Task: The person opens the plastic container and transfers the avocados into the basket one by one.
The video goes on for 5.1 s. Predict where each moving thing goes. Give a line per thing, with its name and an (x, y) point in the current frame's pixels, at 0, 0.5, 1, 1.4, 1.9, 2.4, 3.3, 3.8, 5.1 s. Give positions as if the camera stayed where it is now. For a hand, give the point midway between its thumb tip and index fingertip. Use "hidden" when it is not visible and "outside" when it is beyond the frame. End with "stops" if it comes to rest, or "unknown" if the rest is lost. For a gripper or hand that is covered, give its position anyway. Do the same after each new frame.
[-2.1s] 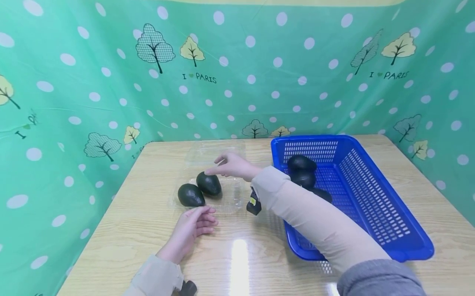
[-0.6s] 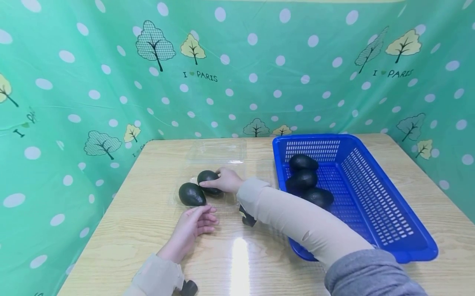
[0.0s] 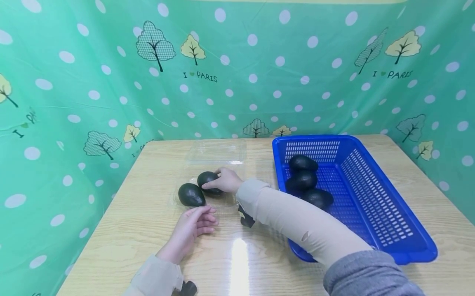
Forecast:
dark green avocado: (210, 183) (210, 180) (209, 173) (208, 169) (206, 166) (210, 166) (223, 165) (231, 164) (256, 154)
right hand: (205, 181) (204, 179) (204, 171) (203, 166) (201, 162) (206, 162) (220, 160) (228, 160) (255, 152)

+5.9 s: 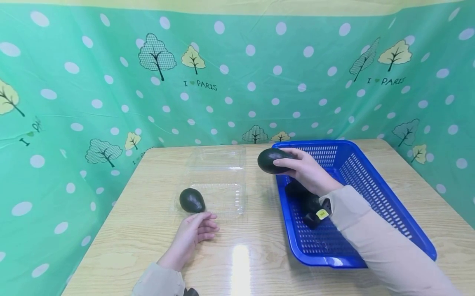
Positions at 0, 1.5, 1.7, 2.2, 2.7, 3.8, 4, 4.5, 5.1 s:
dark green avocado: (275, 161) (305, 172) (313, 174) (325, 178) (329, 179) (329, 184) stops
right hand: (274, 157) (308, 169) (314, 171) (325, 173) (329, 176) (329, 181) (329, 182) stops

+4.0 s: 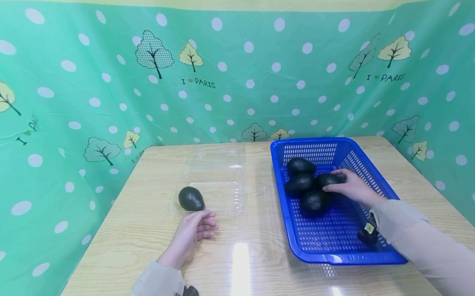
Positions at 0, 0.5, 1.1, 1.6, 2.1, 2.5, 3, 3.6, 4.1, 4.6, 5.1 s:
dark green avocado: (328, 183) (328, 185) (329, 185) (330, 186) (332, 188) (335, 192) stops
right hand: (328, 180) (328, 182) (328, 183) (328, 183) (328, 180) (326, 174) (315, 167) (299, 162) (289, 158) (278, 155) (267, 154)

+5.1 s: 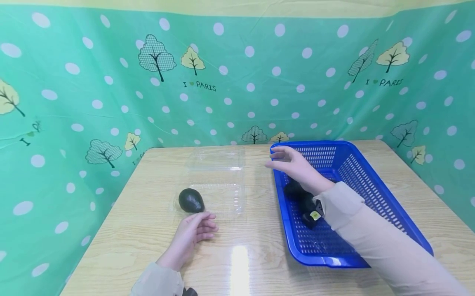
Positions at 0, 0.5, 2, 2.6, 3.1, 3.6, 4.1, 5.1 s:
right hand: (267, 156) (256, 154) (216, 164) (200, 175) (192, 184) (190, 189) (191, 193) (189, 203)

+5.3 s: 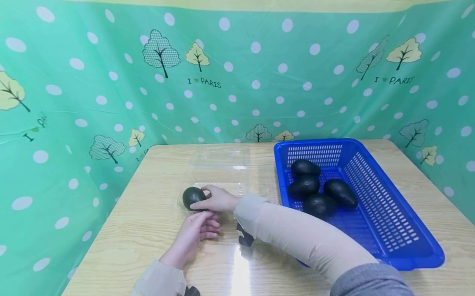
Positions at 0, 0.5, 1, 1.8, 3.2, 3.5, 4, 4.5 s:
dark green avocado: (195, 199) (195, 198) (195, 198) (195, 198) (193, 193) (193, 190) (193, 184) (198, 181)
right hand: (192, 199) (193, 199) (193, 199) (188, 199) (186, 190) (185, 188) (185, 182) (191, 178)

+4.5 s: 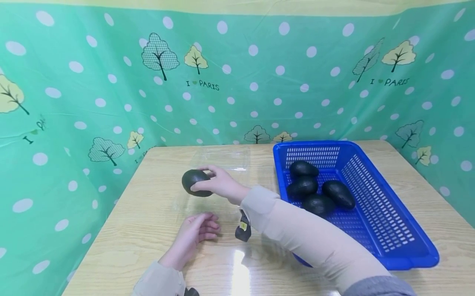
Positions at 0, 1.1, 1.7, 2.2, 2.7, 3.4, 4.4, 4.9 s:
dark green avocado: (197, 183) (213, 181) (219, 179) (227, 178) (235, 175) (248, 169) (270, 168) (281, 172)
right hand: (190, 180) (207, 177) (214, 176) (223, 175) (230, 170) (243, 166) (268, 164) (277, 169)

